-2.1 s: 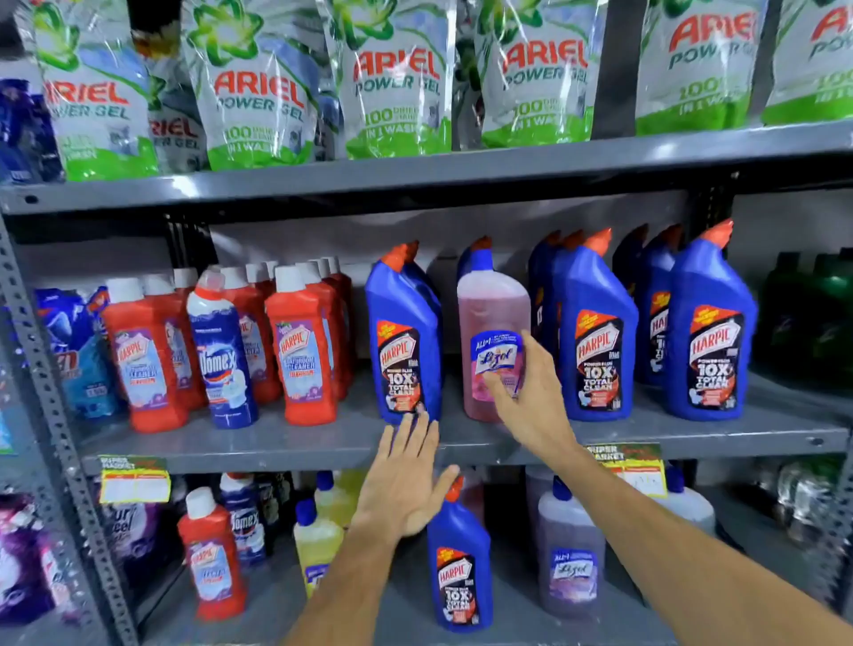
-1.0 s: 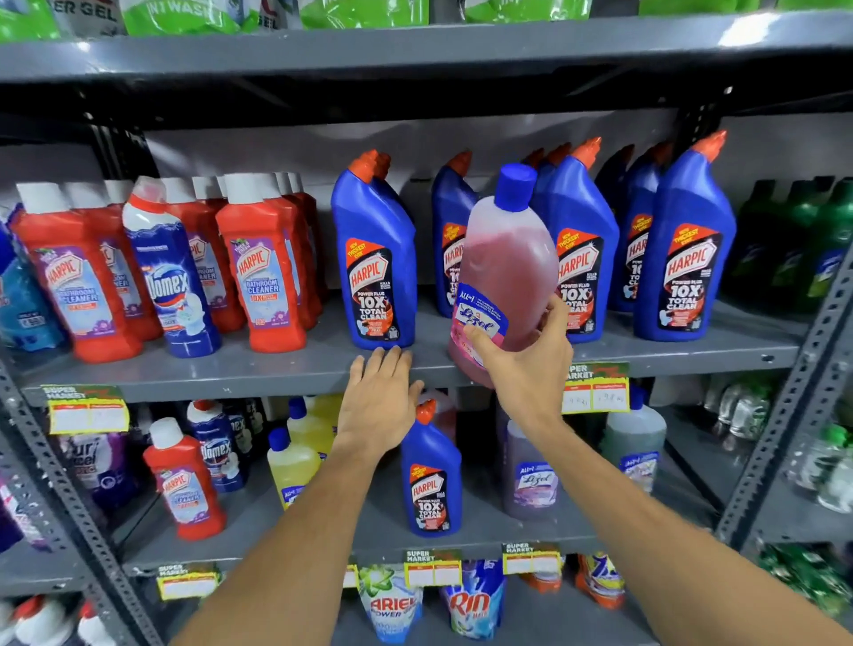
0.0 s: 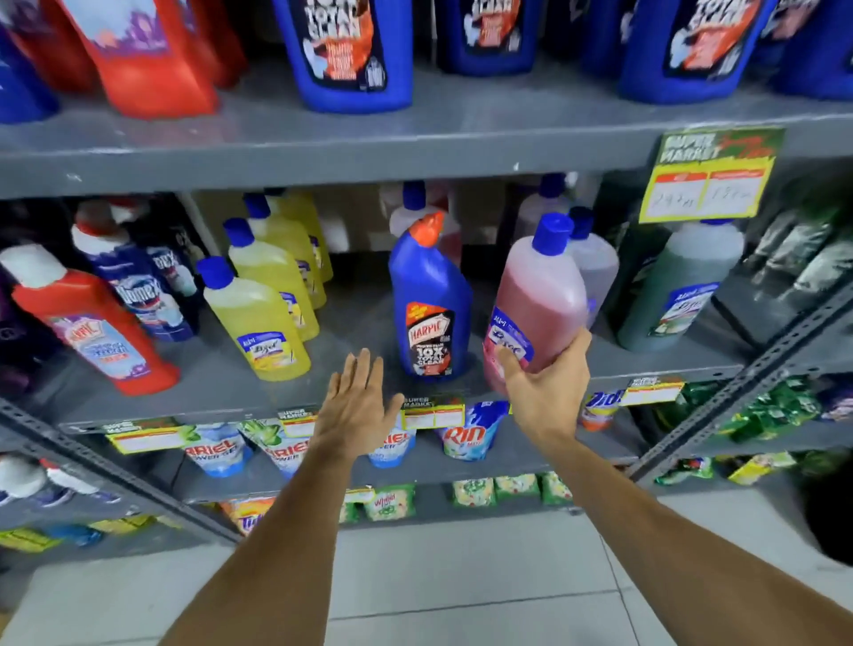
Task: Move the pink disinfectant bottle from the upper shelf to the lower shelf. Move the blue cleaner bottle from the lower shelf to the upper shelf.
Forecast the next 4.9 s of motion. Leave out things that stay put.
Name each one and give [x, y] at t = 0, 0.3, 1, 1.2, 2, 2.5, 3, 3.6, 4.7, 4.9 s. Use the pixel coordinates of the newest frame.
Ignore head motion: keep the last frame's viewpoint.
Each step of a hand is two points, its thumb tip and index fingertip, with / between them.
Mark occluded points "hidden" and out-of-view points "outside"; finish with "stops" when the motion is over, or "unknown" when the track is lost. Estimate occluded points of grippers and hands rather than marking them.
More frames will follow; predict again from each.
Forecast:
pink Lizol disinfectant bottle: [537, 306] [507, 301] [492, 278] [489, 280] [508, 291] stops
blue Harpic cleaner bottle: [429, 304] [429, 304] [429, 304] [429, 304] [424, 308] [453, 314] [521, 199] outside outside outside
left hand: [399, 392]/[375, 354] [395, 399]/[374, 364] [394, 395]/[376, 362] [395, 394]/[375, 362] [375, 397]/[356, 365] [380, 383]/[356, 345] [364, 253]/[321, 177] [385, 158]/[347, 90] [381, 143]/[345, 100] [382, 142]/[345, 99]
right hand: [500, 347]/[551, 326] [482, 344]/[532, 320] [478, 337]/[509, 304] [483, 352]/[520, 312] [416, 340]/[458, 271] [444, 356]/[478, 301] [512, 247]/[595, 128] outside [514, 66]/[560, 3] [513, 63]/outside

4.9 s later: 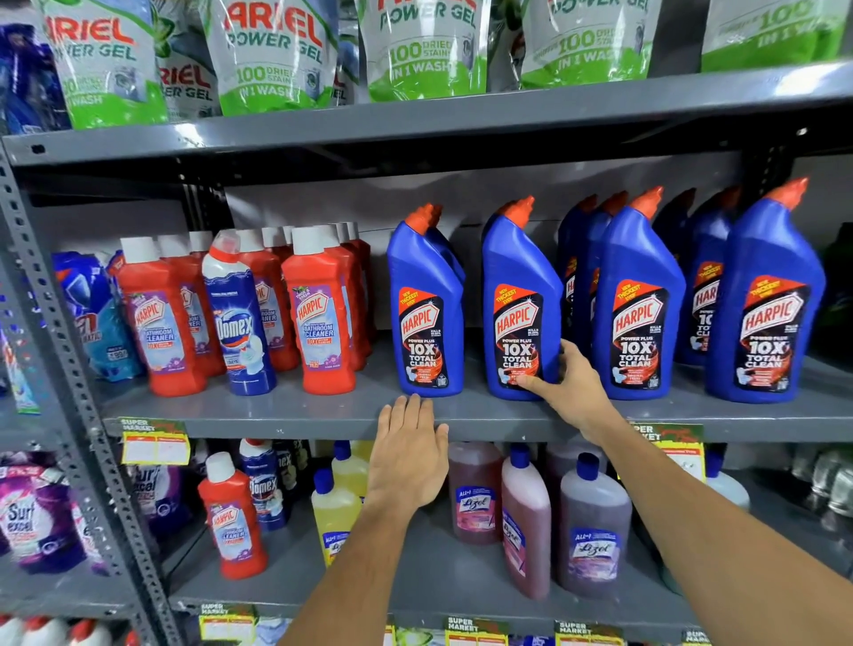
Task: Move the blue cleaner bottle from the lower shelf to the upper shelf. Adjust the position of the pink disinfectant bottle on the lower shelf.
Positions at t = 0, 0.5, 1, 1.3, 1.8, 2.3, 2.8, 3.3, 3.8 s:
pink Lizol disinfectant bottle: [525, 525] [525, 525] [525, 525] [522, 513] [514, 514] [486, 522] [482, 515] [479, 515] [476, 521]
blue Harpic cleaner bottle: [520, 306] [520, 303] [541, 371] stops
left hand: [442, 421]/[424, 392] [442, 419]/[425, 387] [439, 546]/[425, 498] [430, 598]/[415, 558] [420, 612]/[404, 573] [420, 611]/[403, 571] [420, 610]/[404, 572] [420, 611]/[404, 572] [380, 546]/[350, 503]
right hand: [517, 380]/[546, 344] [514, 379]/[565, 332] [534, 491]/[560, 461] [512, 543]/[548, 516] [504, 556]/[538, 532] [481, 578]/[500, 525] [484, 566]/[497, 523] [481, 568]/[504, 529] [458, 520]/[476, 491]

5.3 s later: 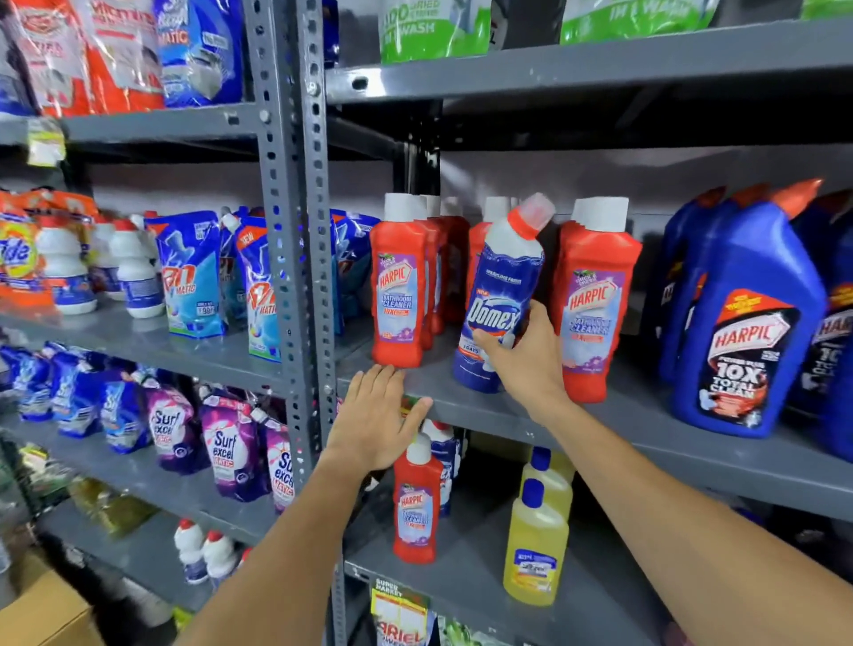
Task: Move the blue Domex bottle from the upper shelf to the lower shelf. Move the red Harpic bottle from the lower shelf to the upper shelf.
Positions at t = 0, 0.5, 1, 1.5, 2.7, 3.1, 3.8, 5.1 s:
blue Domex bottle: [500, 300] [521, 383] [473, 516] [466, 504] [469, 495] stops
red Harpic bottle: [416, 503] [416, 503] [416, 503] [416, 503] [419, 494] [463, 533] [491, 342] [481, 296]
left hand: [423, 400]/[399, 368] [406, 460]/[367, 405] [402, 569]/[377, 517] [397, 578]/[376, 538] [392, 580]/[377, 541] [397, 591]/[384, 545] [396, 415]/[369, 366] [407, 395]/[390, 366]
right hand: [476, 331]/[512, 305] [482, 425]/[522, 378] [455, 551]/[481, 508] [456, 538]/[483, 509] [412, 514]/[431, 488] [454, 551]/[473, 520] [477, 358]/[506, 326] [466, 388]/[497, 330]

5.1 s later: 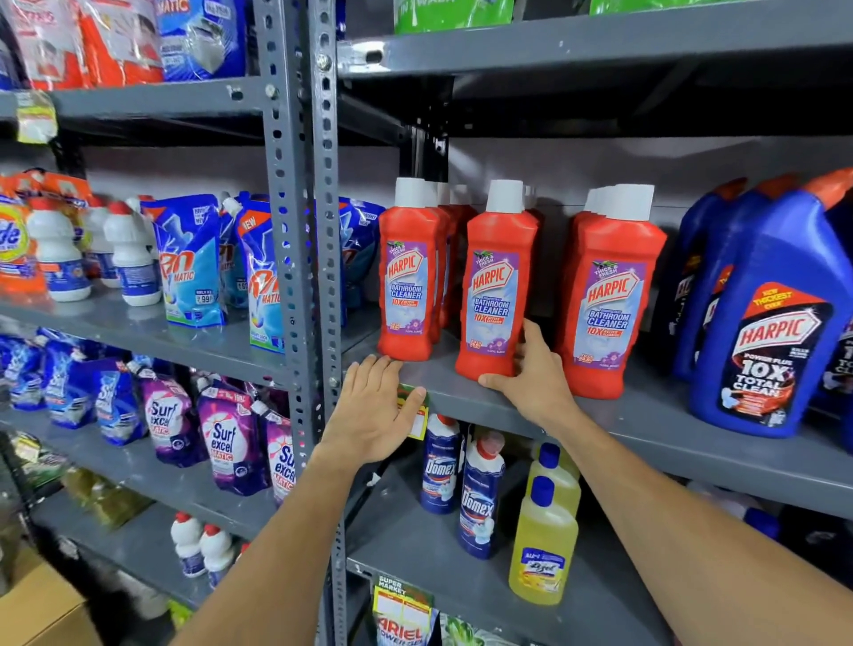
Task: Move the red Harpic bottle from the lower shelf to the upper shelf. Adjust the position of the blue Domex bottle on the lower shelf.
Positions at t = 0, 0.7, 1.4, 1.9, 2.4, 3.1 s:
blue Domex bottle: [480, 497] [480, 497] [480, 497] [480, 492] [473, 490] [422, 486]
left hand: [415, 388]/[397, 358] [415, 388]/[398, 359] [397, 480]/[365, 427] [396, 577]/[379, 533] [392, 581]/[373, 543] [393, 579]/[374, 541]
right hand: [477, 382]/[509, 322] [478, 377]/[512, 320] [480, 455]/[506, 402] [456, 553]/[496, 510] [461, 532]/[481, 511] [415, 526]/[435, 502]

